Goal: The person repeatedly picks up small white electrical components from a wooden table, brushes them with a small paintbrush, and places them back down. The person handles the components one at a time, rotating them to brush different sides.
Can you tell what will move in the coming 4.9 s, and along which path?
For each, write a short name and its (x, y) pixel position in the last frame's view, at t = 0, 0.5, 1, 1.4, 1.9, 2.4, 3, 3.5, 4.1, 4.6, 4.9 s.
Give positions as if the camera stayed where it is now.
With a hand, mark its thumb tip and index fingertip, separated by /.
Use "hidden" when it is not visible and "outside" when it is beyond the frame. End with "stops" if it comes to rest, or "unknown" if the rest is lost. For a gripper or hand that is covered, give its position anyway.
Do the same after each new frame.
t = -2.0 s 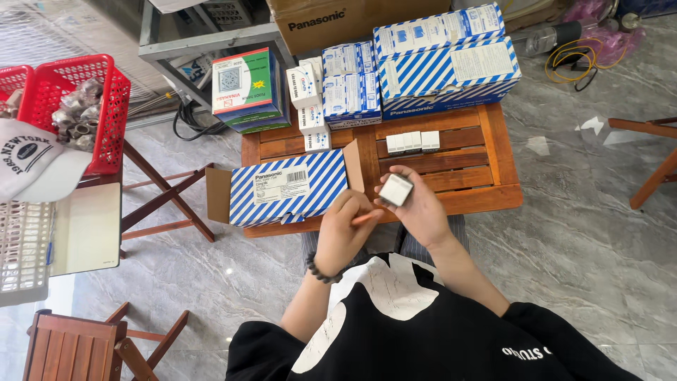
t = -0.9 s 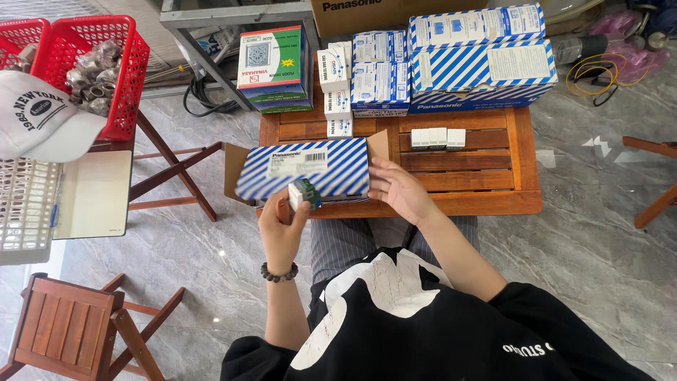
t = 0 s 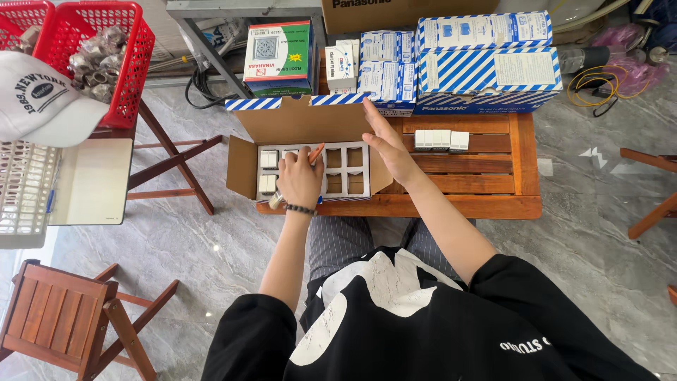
small wooden-handled paintbrush: (298, 176) (297, 168) (305, 176) (329, 183) (342, 219) (344, 220) (366, 178) (413, 191) (417, 201) (414, 199) (415, 195)
white and green switch module: (459, 141) (459, 141) (459, 141) (459, 141) (459, 141) (470, 144) (440, 157) (425, 161) (429, 163) (432, 167) (436, 166)
left hand: (319, 158)/(307, 153) (318, 162)/(303, 153) (322, 163)/(307, 151) (335, 178)/(332, 167) (351, 199)/(356, 195) (356, 201)/(365, 199) (372, 182)/(386, 161) (436, 190)/(435, 186) (447, 190)/(441, 194) (440, 185)/(433, 195) (434, 184)/(429, 195)
right hand: (363, 133)/(365, 96) (358, 130)/(362, 94) (345, 149)/(349, 111) (361, 161)/(351, 133) (442, 159)/(453, 125) (454, 155)/(470, 131) (439, 176)/(446, 140) (461, 152)/(428, 137) (463, 150)/(427, 138) (474, 148)/(428, 141) (477, 148)/(433, 141)

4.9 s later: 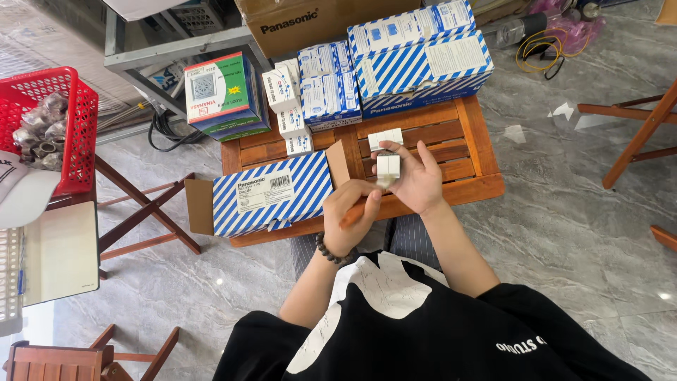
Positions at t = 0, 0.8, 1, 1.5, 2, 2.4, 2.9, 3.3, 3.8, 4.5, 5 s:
small wooden-handled paintbrush: (365, 203) (357, 207) (358, 207) (356, 197) (347, 201) (346, 197) (345, 199) (346, 209) (356, 213) (347, 211) (341, 202)
white and green switch module: (388, 166) (393, 171) (393, 171) (393, 171) (394, 171) (396, 174) (402, 167) (394, 168) (389, 168) (387, 180) (392, 175)
left hand: (379, 189)/(379, 199) (371, 191)/(378, 199) (372, 191)/(379, 201) (355, 184)/(372, 193) (348, 184)/(364, 194) (347, 185)/(363, 190) (342, 185)/(355, 198) (352, 187)/(360, 206) (358, 190)/(366, 210) (354, 190)/(361, 208) (343, 182)/(350, 201)
right hand: (422, 142)/(380, 143) (400, 152)/(376, 152) (400, 152)/(375, 152) (403, 153)/(375, 152) (396, 161)/(375, 150) (397, 162)/(374, 150) (407, 153)/(386, 155) (404, 150)/(378, 157) (398, 155)/(377, 155) (395, 157)/(376, 162) (401, 156)/(384, 160)

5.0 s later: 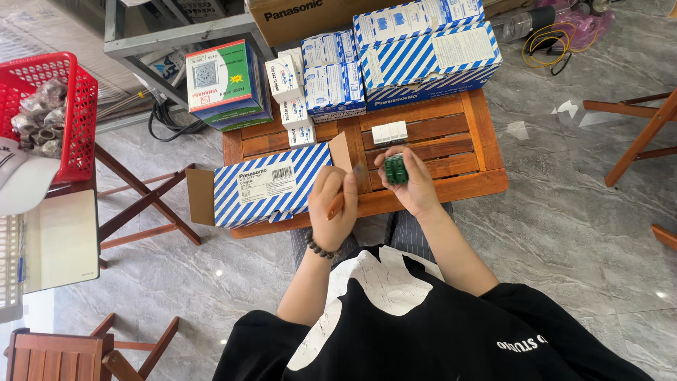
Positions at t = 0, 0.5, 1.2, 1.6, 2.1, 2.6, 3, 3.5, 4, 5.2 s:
small wooden-handled paintbrush: (344, 196) (350, 210) (366, 210) (353, 198) (337, 201) (362, 201) (356, 207) (347, 214) (349, 214) (349, 224)
white and green switch module: (396, 169) (400, 173) (398, 171) (400, 165) (393, 162) (391, 173) (389, 178) (392, 186) (393, 192) (400, 190)
left hand: (347, 176)/(353, 195) (357, 187)/(365, 209) (373, 195)/(375, 210) (360, 189)/(361, 202) (336, 179)/(342, 203) (371, 190)/(365, 203) (372, 191)/(366, 207) (358, 191)/(354, 216) (355, 187)/(355, 215) (360, 193)/(360, 222)
right hand: (406, 151)/(388, 155) (406, 149)/(387, 157) (406, 148)/(385, 155) (406, 149)/(395, 147) (406, 148)/(390, 145) (401, 154)/(383, 150) (392, 159)/(377, 153) (399, 158)/(379, 162) (402, 165)/(378, 167) (409, 162)/(384, 167)

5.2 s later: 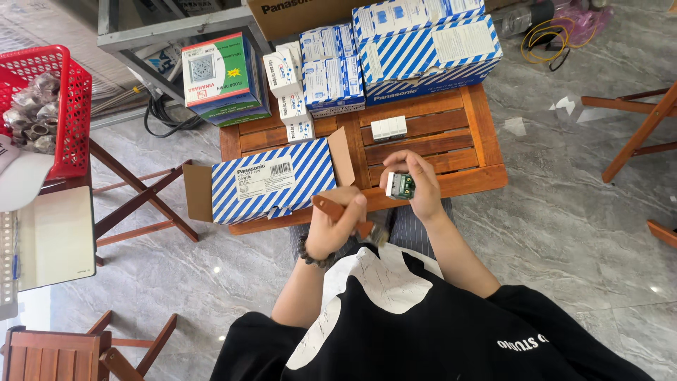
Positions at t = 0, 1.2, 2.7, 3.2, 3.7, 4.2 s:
small wooden-handled paintbrush: (349, 219) (359, 207) (353, 214) (357, 216) (368, 217) (353, 207)
white and green switch module: (400, 185) (396, 177) (416, 184) (412, 184) stops
left hand: (360, 188)/(360, 217) (381, 197)/(368, 202) (367, 194)/(371, 215) (373, 196)/(372, 217) (383, 206)/(383, 216) (359, 192)/(365, 212)
right hand: (409, 156)/(384, 162) (404, 152)/(389, 164) (424, 154)/(398, 163) (420, 151)/(394, 159) (426, 149)/(392, 162) (434, 145)/(393, 163)

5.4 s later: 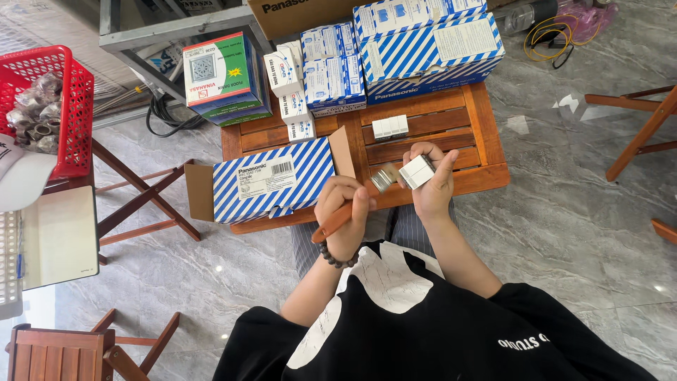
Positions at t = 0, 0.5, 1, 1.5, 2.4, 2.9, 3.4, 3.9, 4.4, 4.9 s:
small wooden-handled paintbrush: (354, 205) (373, 223) (363, 230) (371, 201) (326, 199) (345, 191) (347, 198) (342, 200) (348, 201) (353, 204)
white and green switch module: (417, 171) (413, 166) (410, 168) (388, 174) (399, 165) (399, 164) (400, 162) (396, 164) (398, 164) (392, 172)
left hand: (372, 191)/(372, 208) (387, 207)/(382, 217) (391, 214)/(386, 234) (388, 191)/(373, 167) (334, 177)/(345, 192) (333, 184)/(348, 199) (339, 187)/(352, 200) (339, 190)/(355, 204) (346, 189)/(357, 201) (362, 178)/(373, 184)
right hand: (460, 151)/(414, 158) (423, 151)/(414, 150) (421, 149)/(404, 150) (405, 164)/(384, 157) (408, 160)/(397, 143) (411, 159)/(396, 145) (414, 155)/(397, 146) (409, 156)/(394, 151) (408, 159)/(394, 147) (376, 190)/(390, 152)

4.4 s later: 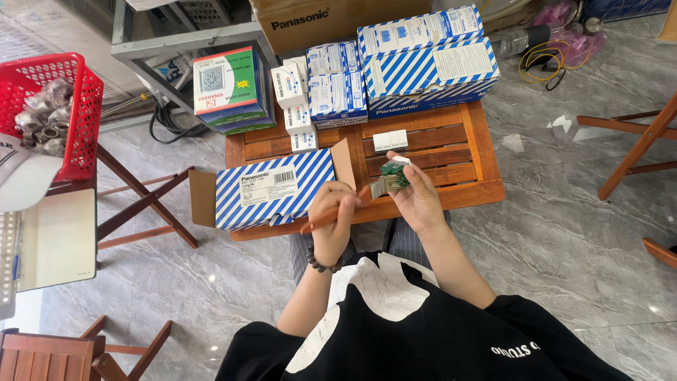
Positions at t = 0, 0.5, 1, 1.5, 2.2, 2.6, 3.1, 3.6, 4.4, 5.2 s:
white and green switch module: (396, 174) (390, 179) (381, 180) (379, 178) (377, 181) (379, 186) (381, 181) (378, 195) (381, 189) (382, 186)
left hand: (345, 194)/(356, 206) (361, 185)/(371, 191) (373, 188)/(373, 171) (372, 185)/(370, 165) (370, 178)/(372, 167) (368, 177)/(376, 172) (375, 192)/(375, 170) (368, 181)/(375, 182) (375, 186)/(378, 172) (378, 192)/(378, 171)
right hand: (406, 168)/(393, 157) (375, 197)/(388, 160) (377, 199)/(382, 158) (383, 186)/(383, 155) (386, 177)/(380, 158) (388, 175)/(380, 164) (381, 193)/(379, 160) (379, 190)/(373, 178) (382, 196)/(377, 171) (381, 197)/(380, 169)

